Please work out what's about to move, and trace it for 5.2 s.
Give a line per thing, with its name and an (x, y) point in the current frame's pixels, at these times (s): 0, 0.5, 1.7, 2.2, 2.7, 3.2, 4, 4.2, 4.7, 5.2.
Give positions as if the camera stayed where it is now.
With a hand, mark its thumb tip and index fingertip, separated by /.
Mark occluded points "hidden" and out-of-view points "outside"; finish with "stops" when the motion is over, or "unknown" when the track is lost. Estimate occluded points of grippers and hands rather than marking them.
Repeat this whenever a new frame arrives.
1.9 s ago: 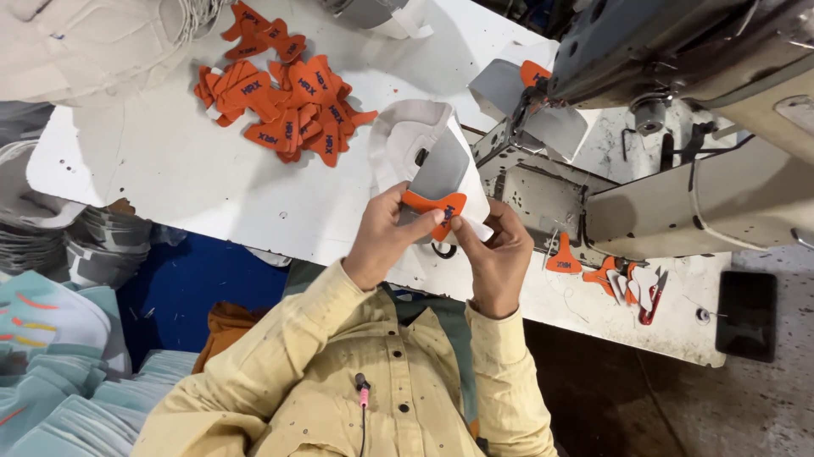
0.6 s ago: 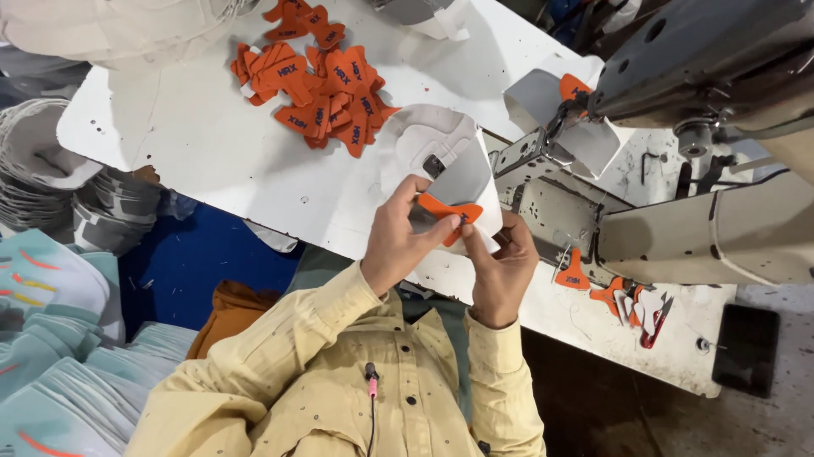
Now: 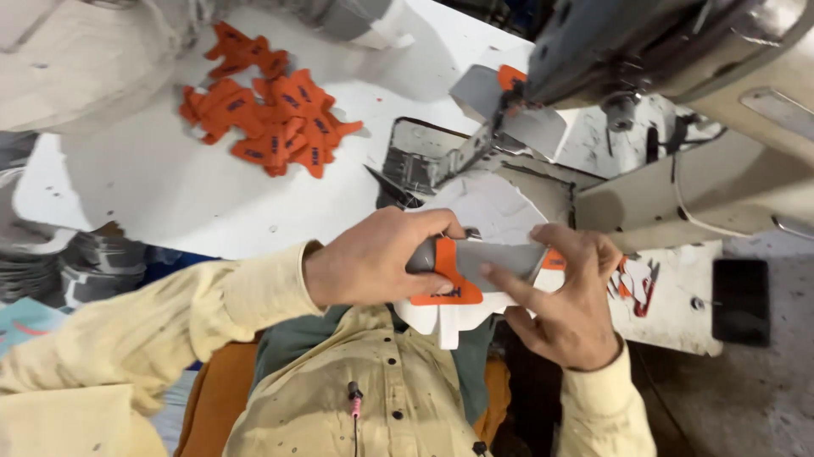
grey and white shoe upper with orange heel patch: (473, 258) (507, 201) (513, 153) (509, 142) (509, 134) (491, 127) (478, 134) (486, 152) (492, 149) (490, 137)
left hand: (450, 292)/(459, 242) (489, 207)/(490, 162) (496, 142)/(493, 92) (504, 120)/(530, 83) (505, 104)/(560, 85) (486, 113)/(499, 87) (488, 128)/(474, 84) (491, 144)/(465, 114) (500, 149)/(468, 129) (507, 135)/(466, 121)
right hand: (508, 310)/(486, 267) (542, 233)/(507, 185) (564, 187)/(536, 153) (542, 186)/(537, 137) (513, 181)/(525, 133) (538, 171)/(525, 131) (563, 152)/(540, 117) (552, 140)/(539, 118) (528, 119)/(518, 96) (517, 102)/(507, 79)

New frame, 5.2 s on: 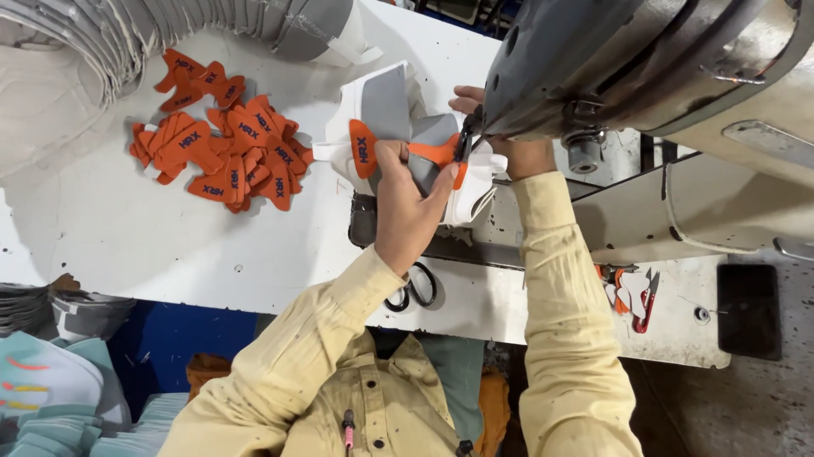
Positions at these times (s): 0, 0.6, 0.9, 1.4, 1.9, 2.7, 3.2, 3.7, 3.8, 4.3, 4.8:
grey and white shoe upper with orange heel patch: (445, 163) (437, 166) (436, 185) (436, 185) (436, 185) (445, 160) (442, 160) (447, 168) (446, 167) (444, 179) (449, 182)
grey and white shoe upper with orange heel patch: (376, 121) (376, 121) (373, 140) (371, 141) (323, 28) stops
black scissors: (411, 279) (388, 290) (381, 292) (380, 245) (400, 278) stops
left hand: (453, 168)/(408, 157) (420, 193)/(389, 169) (335, 200)/(313, 180) (320, 195)/(312, 182) (374, 148)/(374, 138) (450, 170)/(450, 146) (453, 153)/(436, 144) (395, 155)/(389, 128) (399, 159)/(399, 118) (405, 215)/(427, 176) (448, 234)/(448, 199)
right hand: (469, 124)/(455, 103) (397, 299)/(402, 261) (389, 325)/(388, 309) (371, 270)/(376, 262) (422, 291)/(430, 272) (460, 231)/(461, 204) (490, 210)/(482, 177) (490, 207)/(486, 179) (489, 210)/(486, 180) (484, 210)/(472, 185) (505, 174)/(483, 152)

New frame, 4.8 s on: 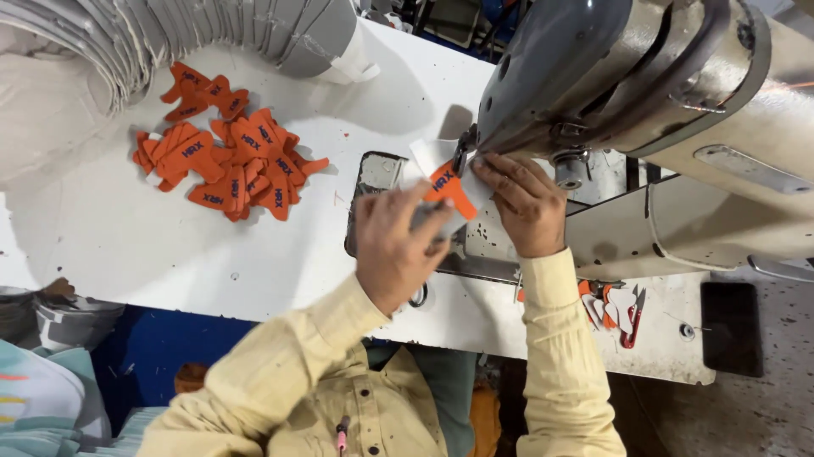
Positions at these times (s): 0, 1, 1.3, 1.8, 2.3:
grey and white shoe upper with orange heel patch: (446, 190) (451, 189) (448, 191) (444, 192) (454, 173)
left hand: (444, 241)/(446, 206) (432, 237)/(445, 209) (433, 242)/(446, 213) (440, 239)/(450, 208) (424, 205)/(438, 184)
right hand: (500, 184)/(479, 162) (704, 255)/(758, 258) (678, 252)/(748, 244) (493, 176)/(485, 171) (501, 185)/(494, 174)

